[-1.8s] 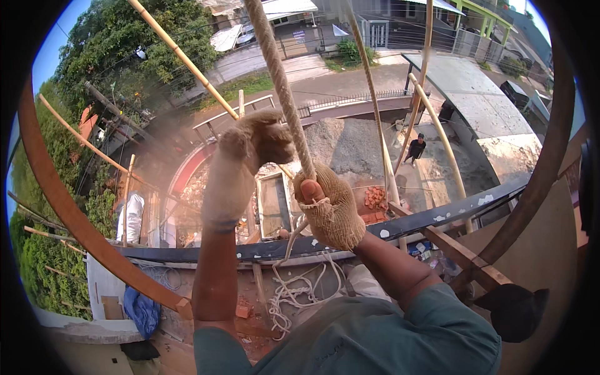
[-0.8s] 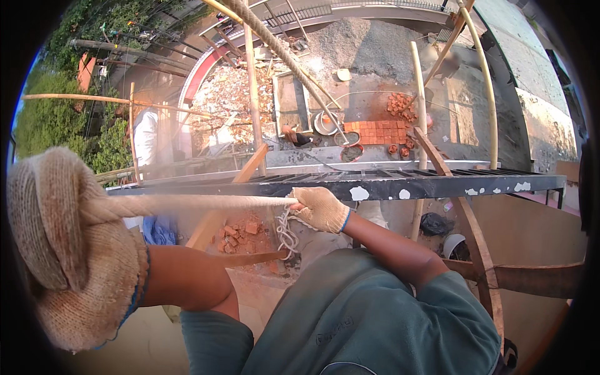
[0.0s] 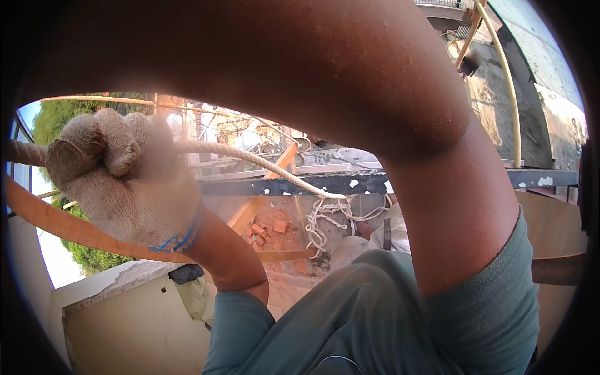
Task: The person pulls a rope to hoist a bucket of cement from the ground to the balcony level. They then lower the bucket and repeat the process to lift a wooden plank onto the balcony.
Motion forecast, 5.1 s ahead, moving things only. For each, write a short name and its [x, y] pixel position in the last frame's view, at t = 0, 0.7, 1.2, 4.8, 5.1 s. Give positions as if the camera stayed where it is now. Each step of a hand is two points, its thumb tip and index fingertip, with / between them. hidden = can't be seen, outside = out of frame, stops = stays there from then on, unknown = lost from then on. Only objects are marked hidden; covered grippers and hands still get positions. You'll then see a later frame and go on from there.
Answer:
thick beige rope with hook: [192, 148] outside [83, 112] [361, 2] [350, 12]
orange cement bucket: [452, 123] [424, 84] hidden [394, 69] [359, 101]
left hand: [72, 156]/[88, 150] [186, 150]/[181, 139] [288, 143]/[289, 138] unknown
right hand: [114, 109]/[126, 67] [47, 178]/[51, 149] [125, 131]/[158, 140] [390, 50]/[391, 62] [349, 30]/[362, 39]

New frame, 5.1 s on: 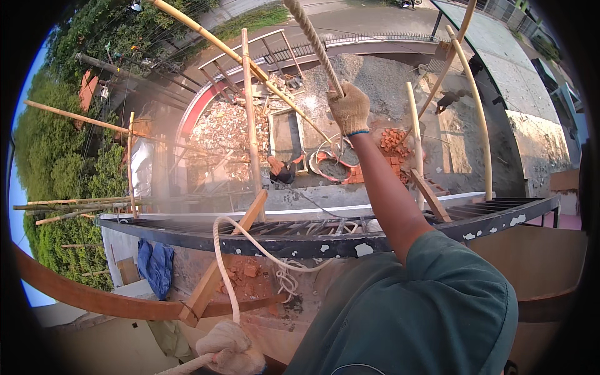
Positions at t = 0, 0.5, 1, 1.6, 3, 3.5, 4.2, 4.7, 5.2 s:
thick beige rope with hook: [332, 77] [254, 297] outside [282, 221] [178, 253] outside [374, 256] [346, 257] [361, 240]
orange cement bucket: [332, 169] [308, 211] [310, 306] [354, 227] hidden outside [368, 276] [373, 271] [373, 271]
orange cement bucket: hidden hidden [283, 343] hidden hidden [362, 358] [389, 275] [393, 281] [393, 281]
left hand: [217, 360]/[221, 344] outside [210, 367]/[215, 354] [303, 293]/[303, 282] [193, 261]/[200, 256] [277, 268]/[276, 271] [196, 270]/[201, 275] [260, 284]/[263, 290] [306, 293]/[305, 296]
right hand: [325, 85]/[338, 94] [296, 134]/[311, 139] unknown

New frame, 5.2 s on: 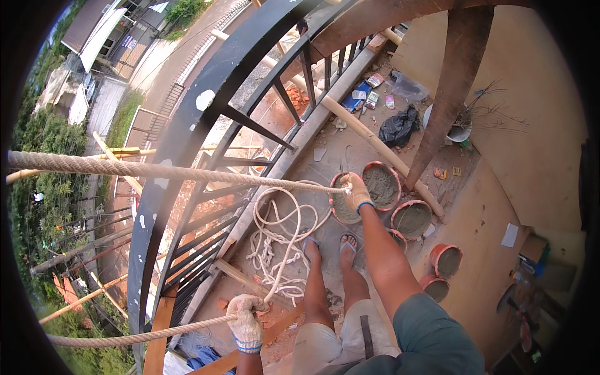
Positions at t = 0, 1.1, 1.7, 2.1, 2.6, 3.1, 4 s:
thick beige rope with hook: [272, 183] [270, 317] [115, 225] [37, 92] [80, 119] [73, 190] [68, 180]
left hand: [243, 299]/[254, 302] [198, 282]/[197, 285] [141, 263]/[143, 270] [147, 264]/[149, 266] [145, 274]/[153, 272] [134, 272]/[143, 273] [107, 289]/[122, 294]

